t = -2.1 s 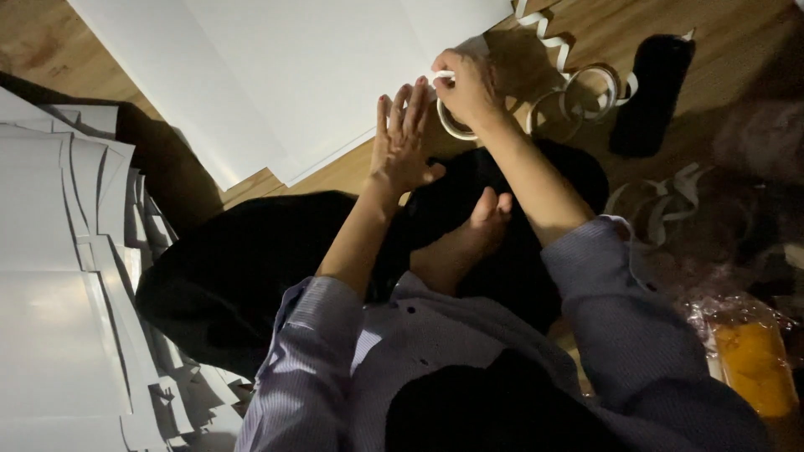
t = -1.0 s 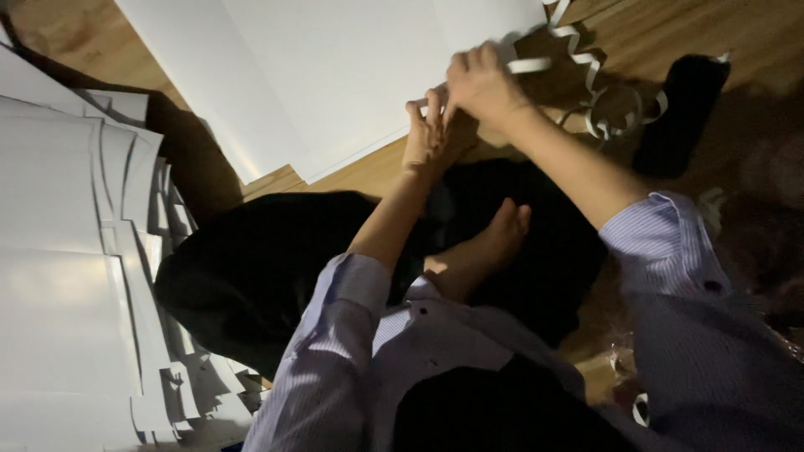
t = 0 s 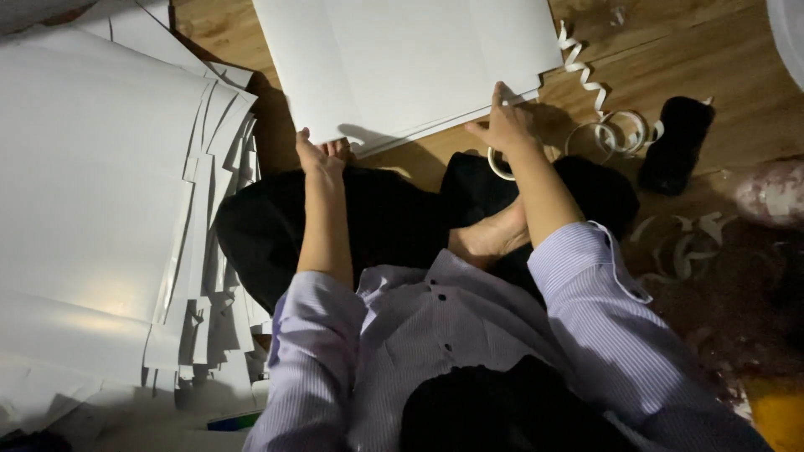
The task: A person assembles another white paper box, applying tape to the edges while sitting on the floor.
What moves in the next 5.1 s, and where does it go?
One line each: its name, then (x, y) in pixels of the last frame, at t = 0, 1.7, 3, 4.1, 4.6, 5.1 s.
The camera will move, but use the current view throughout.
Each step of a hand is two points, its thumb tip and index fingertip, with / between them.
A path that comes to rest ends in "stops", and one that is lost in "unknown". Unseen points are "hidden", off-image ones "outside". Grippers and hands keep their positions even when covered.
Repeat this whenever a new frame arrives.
white tape roll: (509, 159) (406, 170) (381, 159) (377, 161) (390, 150) (400, 142)
white paper box sheet: (408, 56) (114, 179) stops
left hand: (308, 129)/(316, 138) (301, 162)/(283, 133) (376, 190)/(354, 164) (370, 186)/(356, 157) (365, 177)/(353, 146) (357, 180)/(350, 149)
right hand: (463, 126)/(499, 83) (393, 143)/(395, 144) (357, 138)/(358, 138) (350, 138)/(357, 140) (349, 138)/(359, 136) (358, 145)/(352, 129)

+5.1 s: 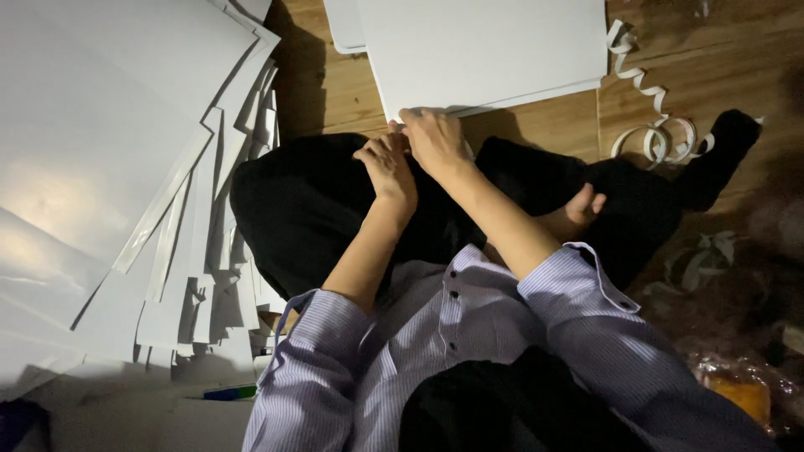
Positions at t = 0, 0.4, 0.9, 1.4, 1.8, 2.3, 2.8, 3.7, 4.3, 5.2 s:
white tape roll: (455, 133) (466, 128) (463, 142) (461, 145) (460, 145) (458, 150) (546, 122) (559, 119) (556, 120) (583, 112)
left hand: (395, 165)/(391, 128) (394, 154)/(392, 122) (392, 154)/(392, 122) (391, 156)/(391, 122) (392, 155)/(392, 123) (407, 150)/(407, 103) (450, 155)/(440, 105) (447, 160)/(442, 105) (446, 160)/(441, 104) (513, 144)/(520, 87)
right hand: (405, 129)/(400, 107) (431, 110)/(438, 113) (435, 107)/(439, 108) (437, 107)/(441, 109) (438, 108)/(442, 109) (445, 107)/(444, 113) (512, 101)/(522, 101) (528, 88)/(537, 89) (527, 89)/(535, 89) (560, 84)/(567, 74)

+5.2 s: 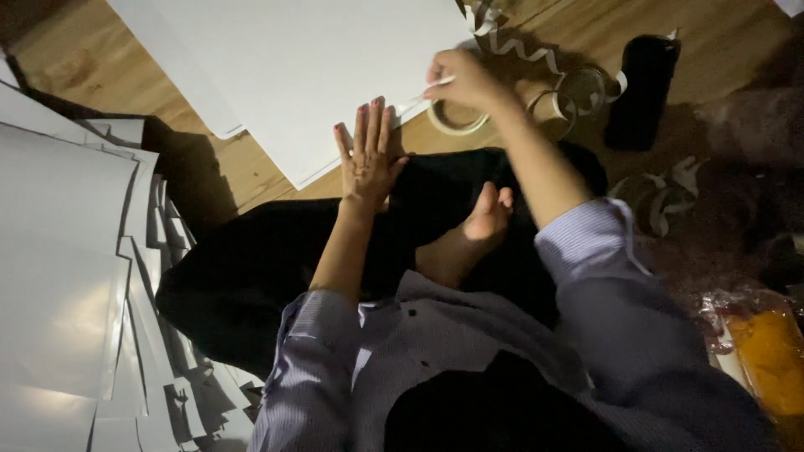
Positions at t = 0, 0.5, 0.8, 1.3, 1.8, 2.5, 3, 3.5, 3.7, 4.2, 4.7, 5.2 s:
white tape roll: (457, 110) (513, 60) (516, 64) (513, 71) (511, 72) (514, 68) (501, 96) (482, 158) (499, 124) (506, 134) (425, 155) (354, 159)
white paper box sheet: (320, 65) (320, 65) (320, 65) (320, 65) (320, 65) (320, 65) (320, 65) (327, 94) (313, 100) (291, 124) (268, 94) (262, 118)
left hand: (411, 161)/(387, 110) (416, 157)/(391, 108) (418, 154)/(391, 108) (418, 154)/(391, 109) (419, 153)/(392, 108) (472, 85)/(482, 51) (446, 99)/(419, 44) (380, 120)/(375, 117) (378, 103)/(387, 93) (245, 235)/(258, 202) (251, 158)/(249, 175) (259, 185)/(209, 178)
right hand: (422, 93)/(426, 82) (477, 55)/(482, 53) (484, 51)/(486, 52) (483, 54)/(488, 53) (482, 53)/(485, 54) (486, 51)/(485, 47) (444, 24)/outside (419, 128)/(451, 74) (507, 56)/(520, 36) (541, 65)/(522, 61) (401, 142)/(404, 140) (310, 156)/(319, 157)

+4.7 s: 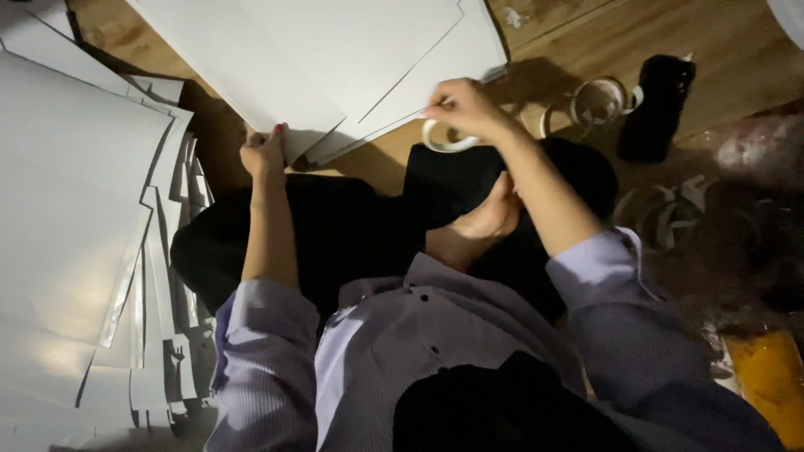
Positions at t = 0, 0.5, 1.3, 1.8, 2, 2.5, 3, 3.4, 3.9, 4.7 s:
white tape roll: (450, 131) (379, 131) (376, 131) (376, 131) (378, 131) (374, 136) (376, 135) (376, 126) (384, 132) (377, 120)
white paper box sheet: (308, 56) (302, 73) (267, 78) stops
left hand: (279, 124)/(275, 141) (284, 151)/(238, 136) (333, 179)/(319, 146) (333, 172)/(324, 146) (336, 177)/(325, 146) (326, 173)/(319, 146) (337, 180)/(322, 147) (345, 176)/(333, 137) (331, 168)/(334, 144) (339, 168)/(336, 141)
right hand: (428, 115)/(430, 115) (338, 124)/(347, 125) (335, 125)/(344, 126) (343, 127)/(348, 125) (342, 128)/(348, 126) (336, 130)/(343, 128) (337, 131)/(344, 128) (338, 130)/(343, 124) (337, 126)/(338, 126) (328, 143)/(343, 131)

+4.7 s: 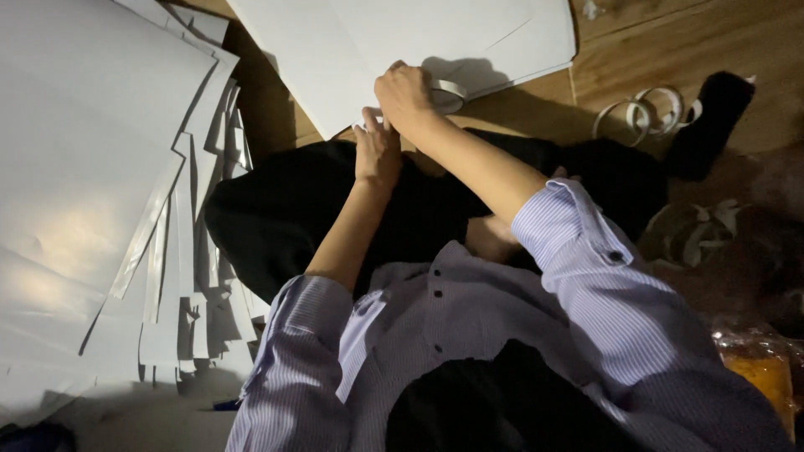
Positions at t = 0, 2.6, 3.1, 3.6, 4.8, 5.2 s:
white tape roll: (441, 94) hidden hidden hidden (561, 50) (557, 127)
left hand: (392, 139)/(393, 111) (396, 157)/(395, 100) (397, 156)/(394, 98) (493, 96)/(479, 36) (511, 102)/(504, 55) (481, 84)/(474, 57)

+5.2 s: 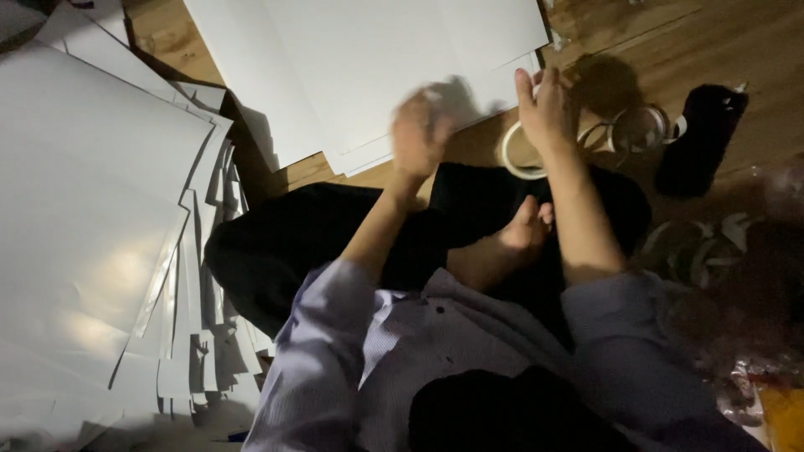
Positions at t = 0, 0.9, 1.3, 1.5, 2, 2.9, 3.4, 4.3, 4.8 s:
white tape roll: (528, 151) (511, 187) (526, 168) (580, 163) (556, 224) (620, 216) (470, 202) (397, 187) (381, 182)
white paper box sheet: (371, 63) (196, 93) (41, 277) (30, 281) (30, 323) (52, 262) (95, 238) stops
left hand: (448, 118)/(439, 94) (50, 144)/(81, 151) (88, 397)/(112, 374) (119, 389)/(140, 363) (130, 425)/(145, 401) (121, 416)/(142, 387) (49, 345)/(30, 324) (361, 194)/(340, 177) (382, 223)/(354, 190)
right hand: (520, 72)/(532, 83) (516, 133)/(557, 104) (579, 131)/(602, 105) (674, 158)/(698, 121) (635, 197)/(626, 183) (759, 256)/(722, 183) (476, 168)/(473, 165) (372, 171)/(375, 163) (351, 163)/(354, 161)

